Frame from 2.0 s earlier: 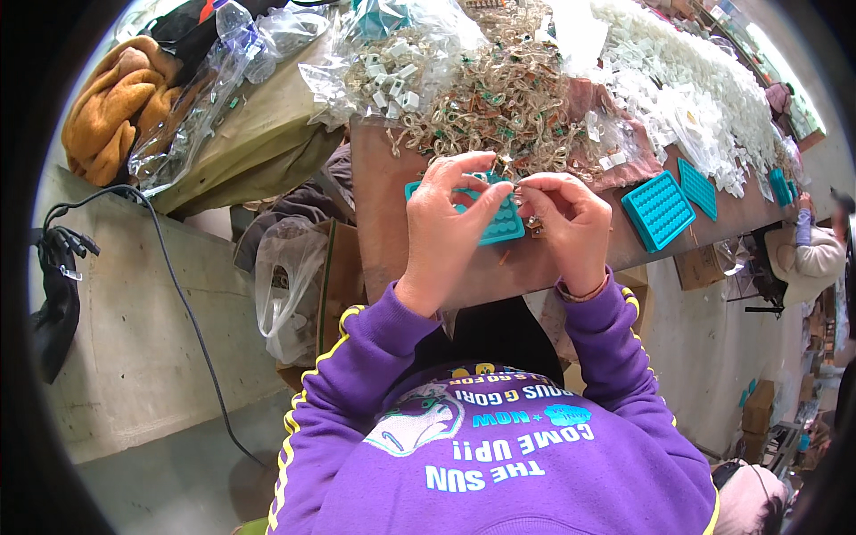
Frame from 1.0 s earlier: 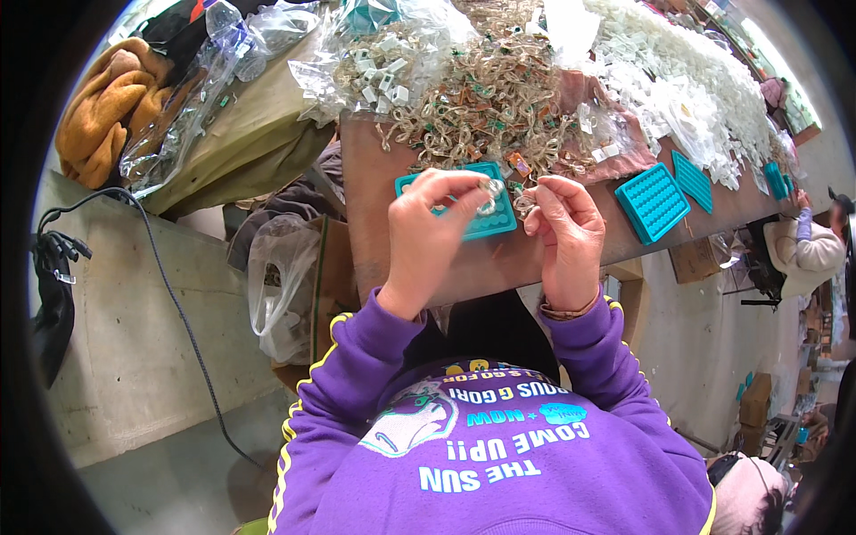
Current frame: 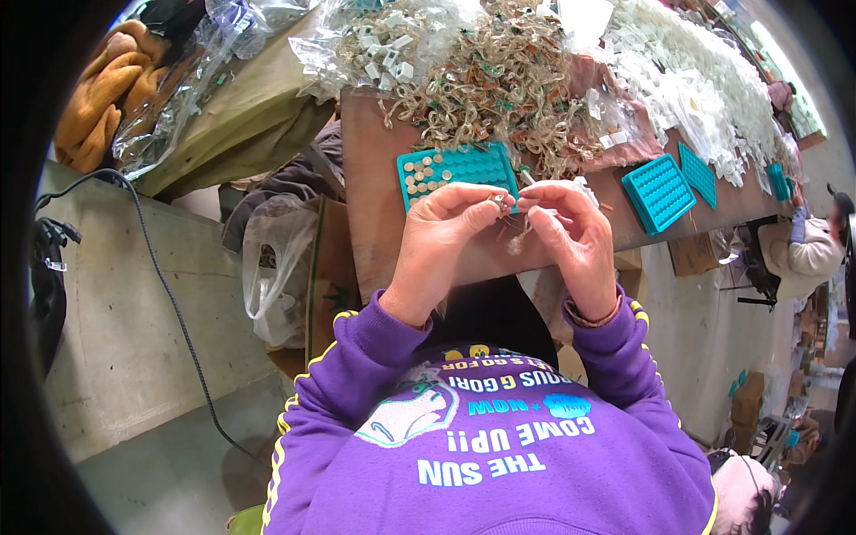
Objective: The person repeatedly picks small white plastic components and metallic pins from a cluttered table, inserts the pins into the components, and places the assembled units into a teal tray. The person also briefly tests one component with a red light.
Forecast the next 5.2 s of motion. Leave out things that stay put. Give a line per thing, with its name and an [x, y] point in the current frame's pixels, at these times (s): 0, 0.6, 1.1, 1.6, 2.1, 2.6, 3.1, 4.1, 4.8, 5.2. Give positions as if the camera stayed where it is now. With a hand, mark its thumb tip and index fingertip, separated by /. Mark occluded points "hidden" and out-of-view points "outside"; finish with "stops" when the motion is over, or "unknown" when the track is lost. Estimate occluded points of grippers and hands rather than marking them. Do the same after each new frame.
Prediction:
white hinged plastic battery case: [586, 193] [586, 193] [586, 193] [595, 195] [497, 190] [458, 202] [488, 255] [433, 227] [406, 205] [410, 206]
coiled light wire with circuit board: [516, 235] [516, 240] [554, 272] [609, 275] [536, 232] [492, 258] [478, 328] [456, 284] [429, 260] [424, 259]
left hand: [492, 204]/[501, 193] [490, 227]/[489, 218] [545, 247]/[545, 260] [581, 182]/[587, 176] [499, 206]/[507, 194] [460, 224]/[451, 208] [478, 277]/[470, 255] [419, 239]/[425, 238] [392, 216]/[398, 208] [392, 216]/[402, 209]
right hand: [528, 211]/[526, 195] [504, 237]/[510, 221] [562, 273]/[565, 263] [620, 255]/[622, 247] [545, 211]/[533, 202] [482, 220]/[473, 221] [481, 279]/[479, 262] [448, 267]/[453, 265] [458, 209]/[465, 199] [450, 202]/[450, 194]

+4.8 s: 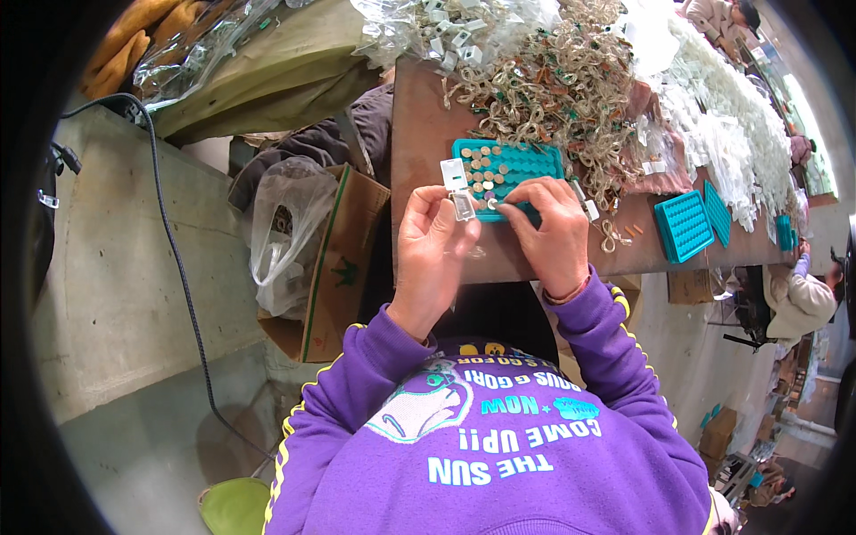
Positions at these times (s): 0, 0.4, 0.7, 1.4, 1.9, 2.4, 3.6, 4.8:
white hinged plastic battery case: [459, 191] [464, 193] [466, 193] [477, 196] [470, 186] [468, 193] [464, 185] [541, 243]
silver button cell battery: [488, 186] [488, 186] [488, 186] [481, 203] [475, 208] [470, 212] hidden hidden
silver button cell battery: [492, 205] [491, 209] [491, 209] hidden hidden [487, 210] [467, 201] hidden
left hand: [443, 199]/[448, 192] [444, 200]/[454, 194] [448, 201]/[454, 193] [461, 205]/[463, 200] [453, 200]/[459, 196] [451, 201]/[456, 195] [453, 205]/[458, 200] [522, 237]/[543, 226]
right hand: [506, 205]/[515, 196] [498, 197]/[500, 189] [499, 193]/[502, 183] [500, 211]/[497, 198] [485, 220]/[480, 203] [498, 209]/[502, 200] [483, 222]/[479, 189] [535, 253]/[537, 226]

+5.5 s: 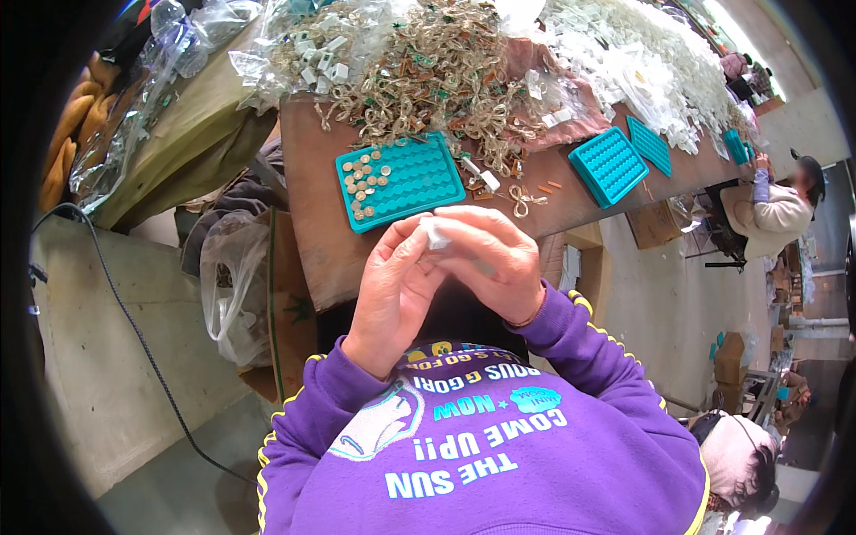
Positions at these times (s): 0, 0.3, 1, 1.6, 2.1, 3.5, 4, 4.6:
white hinged plastic battery case: [435, 235] [431, 220] [420, 228] [419, 224] [422, 217] [432, 218] stops
small clear plastic tab: hidden hidden hidden [590, 113] [440, 203] [439, 211] hidden hidden
left hand: [412, 231]/[427, 216] [414, 226]/[420, 208] [402, 229]/[409, 214] [400, 227]/[410, 210] [396, 217]/[416, 196] [415, 212]/[428, 198] [410, 210]/[427, 199] [421, 223]/[436, 213]
right hand: [453, 251]/[450, 221] [564, 179]/[564, 169] [591, 119]/[589, 114] [595, 114]/[593, 110] [463, 196]/[449, 190] [450, 209]/[450, 202] [450, 213]/[450, 204] [455, 220]/[453, 212]

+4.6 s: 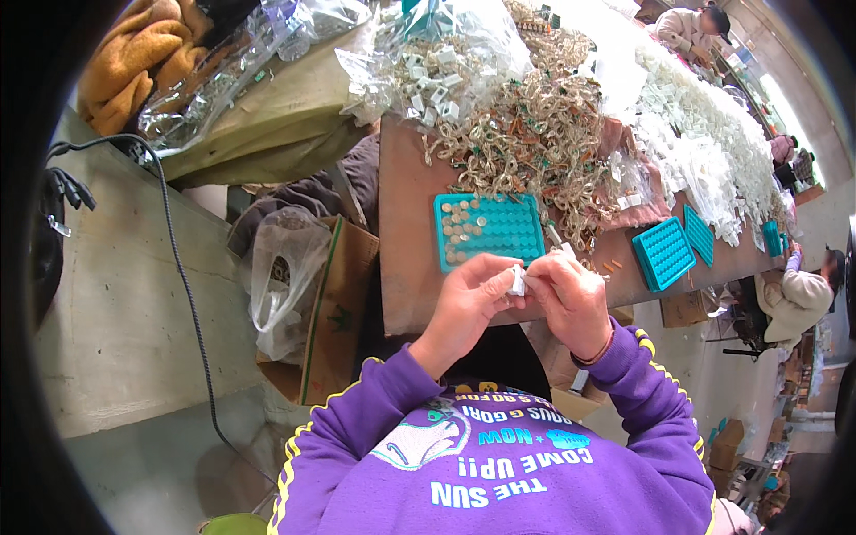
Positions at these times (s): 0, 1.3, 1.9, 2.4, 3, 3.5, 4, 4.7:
white hinged plastic battery case: [563, 246] hidden [567, 250] [576, 231] [501, 259] [434, 296] [427, 304] [466, 308]
coiled light wire with circuit board: [595, 271] [595, 271] [585, 270] [584, 265] [575, 276] [520, 297] [513, 316] [541, 327]
left hand: [505, 278]/[518, 271] [557, 253]/[565, 247] [552, 250]/[559, 236] [565, 234]/[564, 216] [484, 272]/[481, 255] [465, 289]/[469, 267] [473, 305]/[478, 287] [498, 305]/[488, 288]
right hand: [535, 281]/[537, 275] [595, 266]/[597, 261] [578, 274]/[588, 257] [576, 269]/[583, 254] [550, 266]/[553, 253] [501, 283]/[508, 262] [512, 303]/[511, 289] [513, 303]/[516, 294]

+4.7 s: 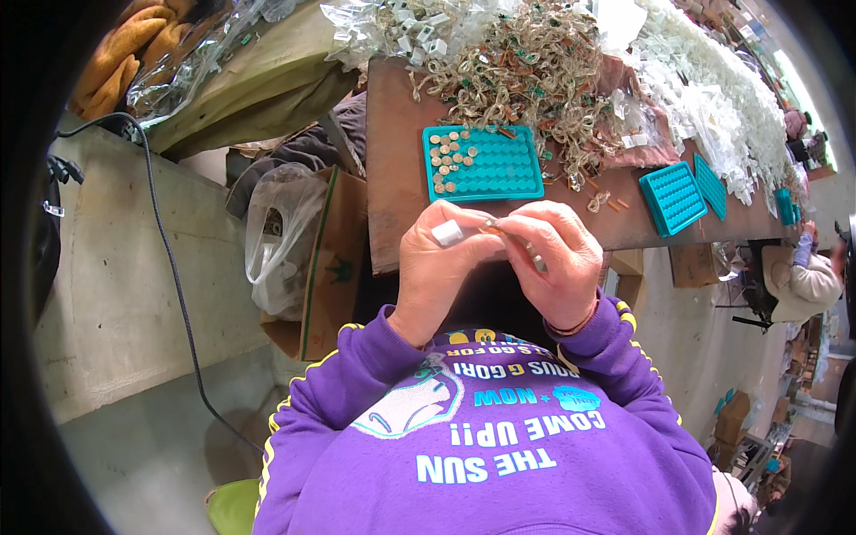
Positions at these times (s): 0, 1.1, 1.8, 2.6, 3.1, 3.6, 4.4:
white hinged plastic battery case: [448, 233] [474, 228] [456, 205] [445, 205] [459, 210] [454, 207] [432, 163]
coiled light wire with circuit board: [532, 253] [491, 303] [497, 270] [510, 242] [500, 274] [497, 276] [441, 235]
left hand: [490, 237]/[479, 219] [480, 263]/[460, 236] [466, 226]/[444, 222] [463, 223]/[436, 218] [475, 232]/[449, 229] [461, 223]/[445, 221] [412, 169]/[428, 167]
right hand: [506, 235]/[508, 223] [487, 254]/[485, 253] [479, 245]/[477, 244] [502, 247]/[499, 240] [483, 255]/[486, 245] [481, 246]/[482, 244] [480, 154]/[483, 144]

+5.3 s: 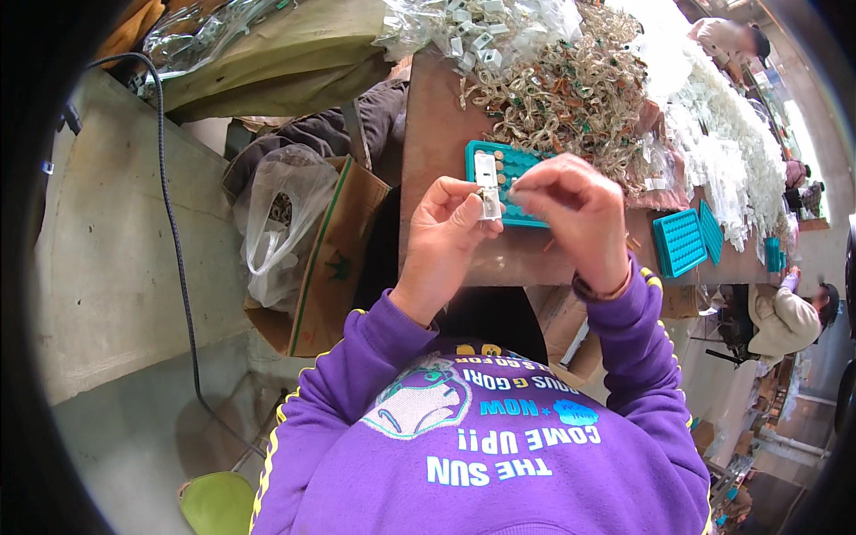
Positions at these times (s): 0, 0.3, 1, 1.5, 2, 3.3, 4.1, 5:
white hinged plastic battery case: [487, 186] [497, 193] [500, 197] [481, 184] [495, 192] [495, 196] [517, 222] [525, 242]
coiled light wire with circuit board: [490, 265] [494, 269] hidden hidden hidden [490, 273] [496, 296] [518, 295]
silver button cell battery: [512, 194] [497, 204] [486, 204] [479, 204] hidden hidden [512, 239] hidden
silver button cell battery: hidden hidden hidden [500, 179] [498, 203] hidden [513, 231] hidden
left hand: [470, 195]/[473, 191] [483, 206]/[485, 200] [479, 202]/[488, 197] [458, 190]/[470, 185] [475, 200]/[482, 195] [478, 200]/[482, 198] [494, 221]/[508, 208] [501, 228]/[520, 221]
right hand: [521, 196]/[523, 186] [508, 210]/[511, 199] [514, 217]/[505, 201] [513, 186]/[517, 175] [509, 204]/[520, 197] [503, 208]/[504, 194] [516, 215]/[518, 197] [532, 259]/[545, 233]

